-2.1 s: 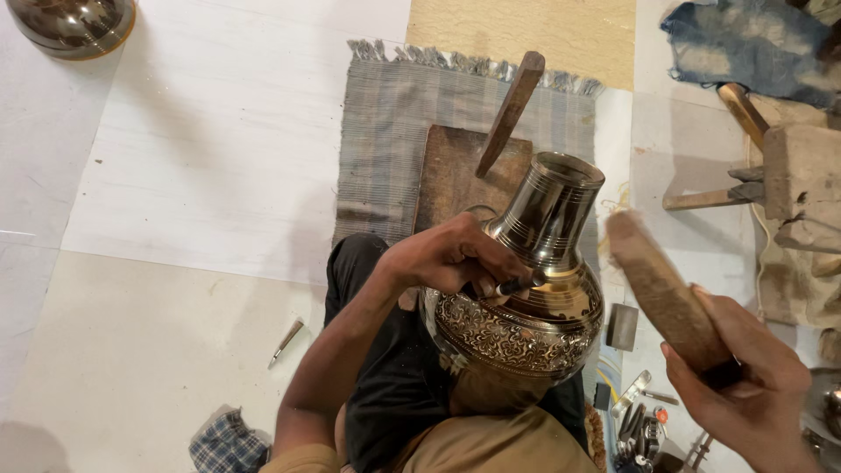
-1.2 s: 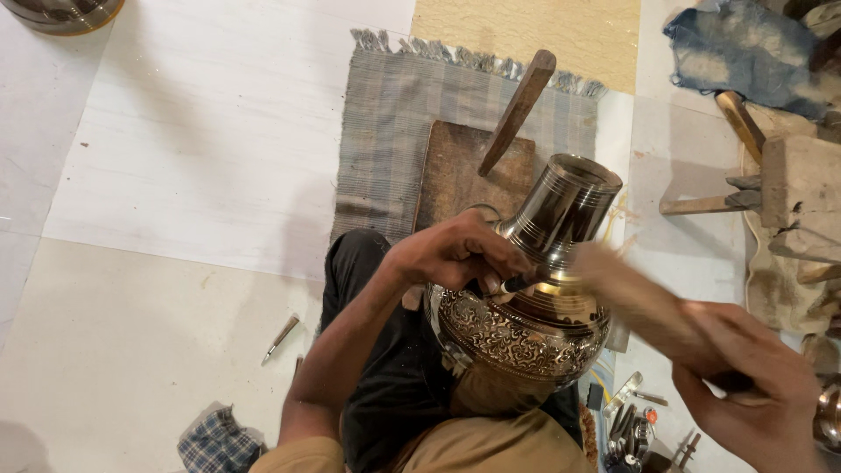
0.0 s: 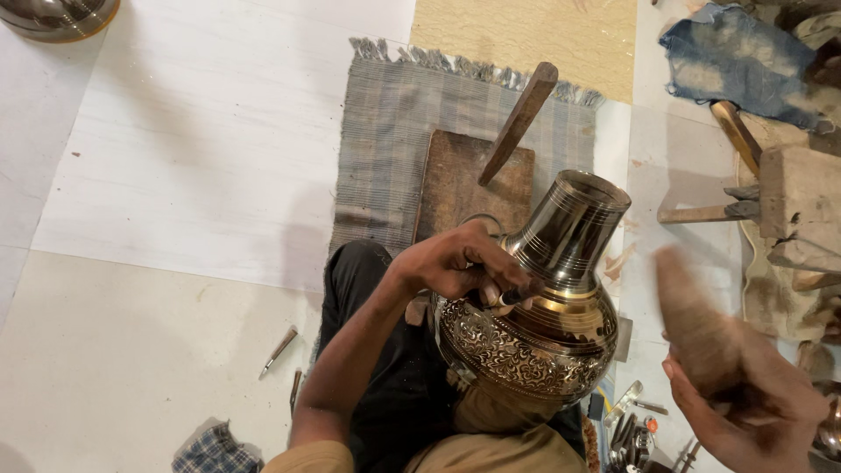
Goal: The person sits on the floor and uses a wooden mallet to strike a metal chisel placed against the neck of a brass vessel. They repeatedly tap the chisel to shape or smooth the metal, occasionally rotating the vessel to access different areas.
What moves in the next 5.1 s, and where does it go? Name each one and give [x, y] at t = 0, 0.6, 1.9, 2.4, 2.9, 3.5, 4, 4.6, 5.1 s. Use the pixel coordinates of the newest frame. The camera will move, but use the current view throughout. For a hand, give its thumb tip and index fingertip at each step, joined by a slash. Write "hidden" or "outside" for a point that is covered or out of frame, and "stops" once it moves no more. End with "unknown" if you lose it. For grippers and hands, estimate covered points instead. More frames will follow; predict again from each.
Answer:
wooden mallet stick: [696, 326] [672, 314] [609, 285] [611, 259] [679, 214] [695, 216] [685, 207] [649, 207] [667, 213]
small dark metal chisel: [518, 294] [518, 294] [591, 238] [599, 252] [582, 249] [594, 257] [593, 252] [582, 252] [584, 260]
left hand: [499, 295]/[520, 289] [499, 279]/[524, 284] [575, 275]/[591, 237] [570, 285]/[601, 236] [567, 283]/[578, 240] [574, 300]/[592, 244] [560, 285]/[594, 240] [553, 293]/[575, 242] [550, 294]/[585, 252]
right hand: [681, 361]/[707, 305] [674, 361]/[695, 296] [593, 343]/[624, 297] [632, 323]/[635, 266] [693, 285]/[699, 217] [718, 282]/[710, 205] [687, 279]/[697, 215] [681, 281]/[665, 210] [668, 284]/[684, 219]

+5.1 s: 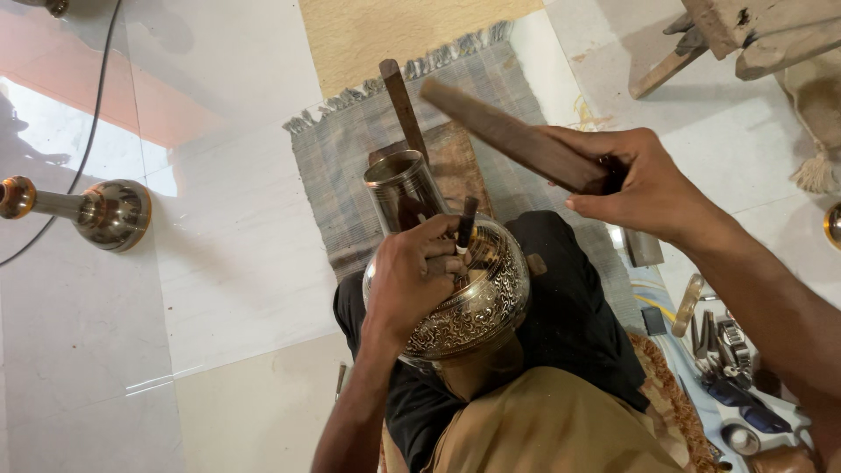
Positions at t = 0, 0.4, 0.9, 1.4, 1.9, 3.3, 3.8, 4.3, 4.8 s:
wooden mallet stick: [522, 141] [502, 181] [490, 163] [502, 166] [501, 185] [529, 168] [553, 190] [536, 127] [589, 145]
left hand: [446, 273]/[464, 220] [442, 272]/[457, 222] [433, 263]/[439, 223] [443, 267]/[456, 223] [437, 280]/[445, 227] [432, 276]/[448, 227] [445, 271]/[465, 224] [438, 279]/[451, 232] [442, 270]/[465, 230]
right hand: [571, 203]/[540, 135] [590, 211]/[530, 168] [568, 203]/[507, 149] [572, 210]/[524, 154] [587, 214]/[524, 167] [609, 216]/[552, 169] [608, 231]/[572, 176] [587, 196]/[564, 125] [599, 213]/[591, 133]

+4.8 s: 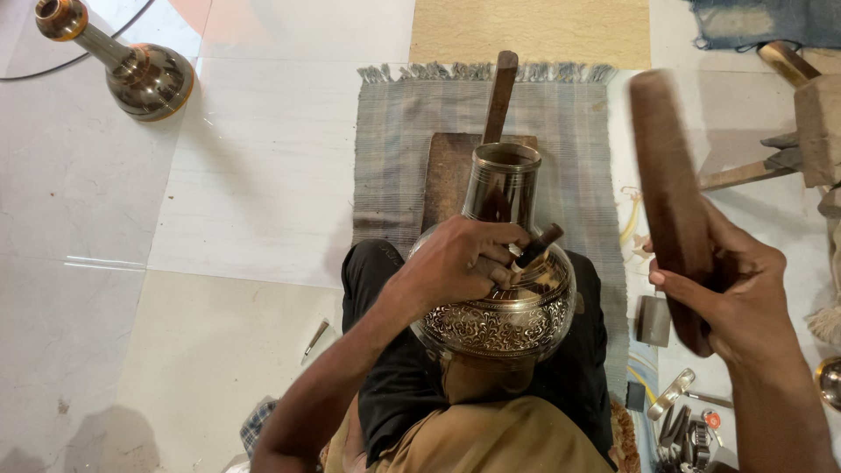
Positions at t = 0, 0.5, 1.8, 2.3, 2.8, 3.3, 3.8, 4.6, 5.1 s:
wooden mallet stick: [673, 210] [641, 184] [651, 185] [656, 199] [594, 225] [603, 219] [646, 187] [661, 188] [611, 228]
small dark metal chisel: [535, 248] [523, 243] [511, 249] [522, 250] [505, 245] [510, 243] [519, 244] [519, 246] [501, 248]
left hand: [488, 276]/[527, 246] [487, 275]/[518, 241] [470, 279]/[502, 241] [471, 274]/[516, 242] [461, 275]/[502, 232] [463, 270]/[504, 240] [467, 265]/[511, 236] [463, 263]/[512, 243] [464, 264]/[497, 236]
right hand: [657, 276]/[679, 200] [653, 261]/[672, 185] [642, 252]/[656, 189] [633, 270]/[659, 200] [647, 281]/[615, 211] [640, 275]/[624, 204] [638, 264]/[655, 217] [632, 271]/[645, 213] [650, 296]/[625, 237]

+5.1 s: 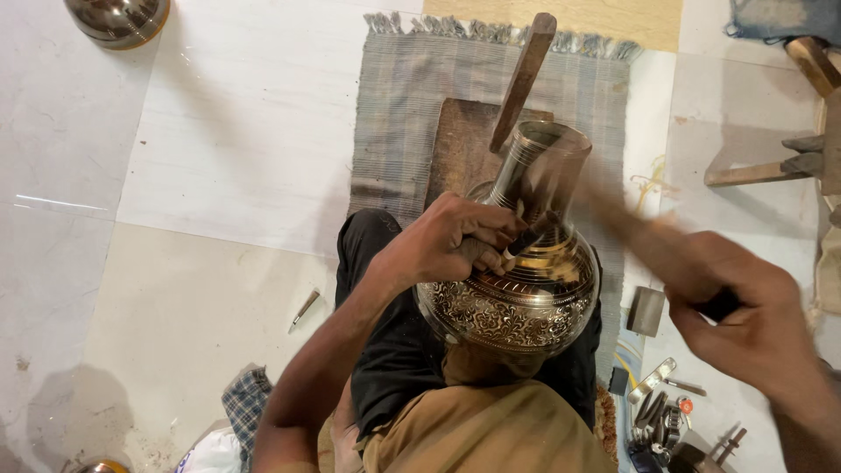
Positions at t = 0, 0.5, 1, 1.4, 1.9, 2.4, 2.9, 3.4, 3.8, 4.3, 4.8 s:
wooden mallet stick: [640, 234] [642, 228] [647, 251] [653, 239] [706, 236] [695, 228] [656, 241] [698, 221] [699, 208] [686, 217] [693, 214]
small dark metal chisel: [523, 242] [523, 237] [536, 243] [520, 237] [533, 239] [529, 228] [524, 227] [531, 230] [521, 225] stops
left hand: [480, 253]/[521, 228] [474, 257]/[521, 229] [480, 239]/[536, 227] [486, 250]/[520, 226] [480, 232]/[538, 222] [487, 237]/[527, 215] [481, 230]/[525, 214] [487, 240]/[530, 217] [479, 239]/[520, 215] [488, 236]/[528, 222] [486, 245]/[518, 212]
right hand: [668, 307]/[655, 246] [671, 295]/[682, 224] [670, 308]/[680, 249] [675, 303]/[682, 233] [676, 305]/[712, 222] [684, 300]/[707, 233] [701, 308]/[689, 227] [679, 296]/[709, 218] [679, 292]/[705, 214] [679, 299]/[699, 222] [687, 288]/[706, 224]

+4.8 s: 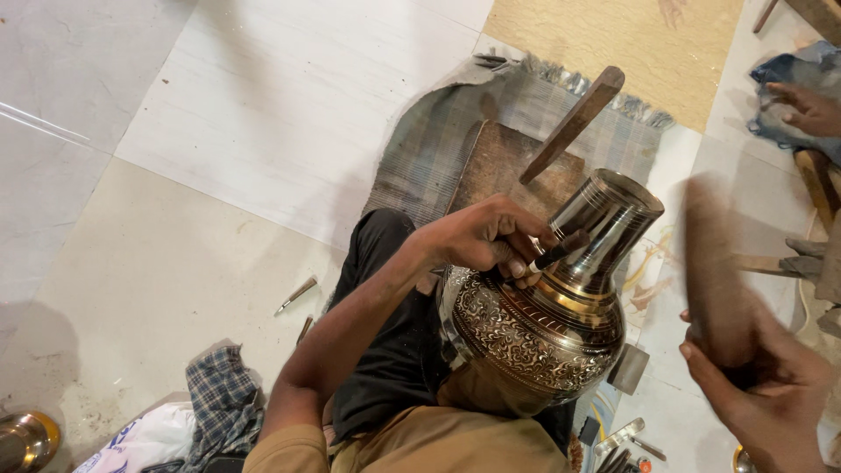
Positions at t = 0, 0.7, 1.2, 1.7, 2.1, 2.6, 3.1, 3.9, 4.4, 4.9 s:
wooden mallet stick: [716, 282] [717, 290] [681, 296] [676, 279] [702, 280] [654, 295] [665, 241] [583, 382] [615, 327] [616, 313]
small dark metal chisel: [555, 254] [552, 262] [553, 264] [543, 253] [551, 254] [544, 253] [532, 239] [383, 253] [641, 253] [631, 264]
large engraved brass vessel: [534, 319] [534, 319] [534, 319] [534, 319] [534, 319] [534, 319] [534, 319] [524, 308] [565, 321] [565, 321]
left hand: [514, 267]/[555, 243] [518, 264]/[554, 256] [514, 262]/[557, 255] [508, 255]/[546, 242] [518, 254]/[556, 243] [515, 258]/[548, 252] [504, 246]/[533, 231] [406, 270]/[399, 242] [633, 294]/[642, 246] [612, 298]/[626, 284]
right hand: [697, 348]/[726, 293] [686, 356]/[722, 282] [682, 360]/[692, 314] [684, 354]/[706, 290] [669, 346]/[711, 270] [685, 363]/[687, 295] [687, 316]/[698, 247] [563, 390]/[572, 369] [584, 374]/[617, 337] [585, 369]/[608, 340]

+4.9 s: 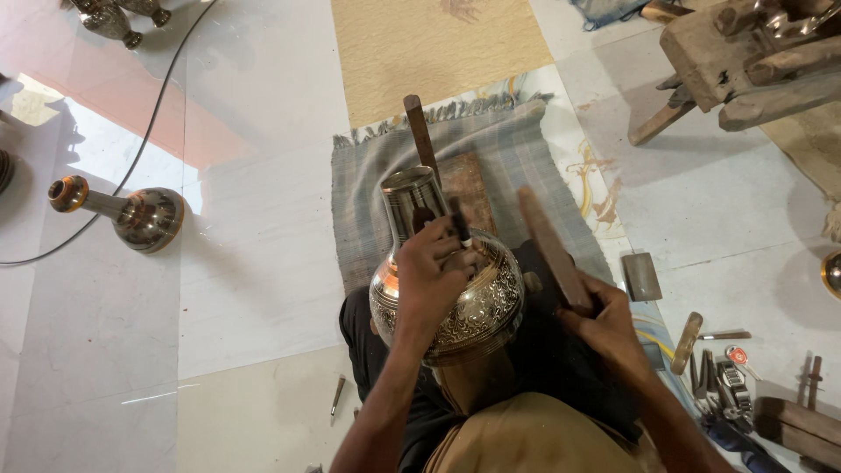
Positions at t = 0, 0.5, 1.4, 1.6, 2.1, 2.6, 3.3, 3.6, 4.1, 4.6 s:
wooden mallet stick: [555, 254] [542, 325] [533, 323] [526, 314] [522, 326] [533, 306] [570, 280] [543, 285] [582, 246] [587, 210]
small dark metal chisel: [460, 223] [349, 196] [300, 247] [300, 197] [328, 189] [307, 224] [470, 229] [480, 241] stops
large engraved brass vessel: [445, 296] [444, 282] [426, 309] [411, 281] [419, 303] [430, 303] [437, 289] stops
left hand: [466, 255]/[470, 238] [366, 206]/[359, 184] [322, 253]/[316, 233] [325, 236]/[322, 209] [354, 199]/[353, 154] [329, 231]/[321, 211] [464, 264]/[475, 218] [448, 273]/[473, 225] [454, 283]/[480, 229] [454, 280]/[478, 231]
right hand: [563, 316]/[567, 280] [537, 373]/[534, 354] [517, 351]/[515, 346] [508, 353]/[505, 344] [492, 352]/[493, 336] [515, 324]/[508, 314] [560, 336]/[561, 308] [566, 341]/[563, 282] [627, 295]/[606, 238] [621, 276]/[592, 210]

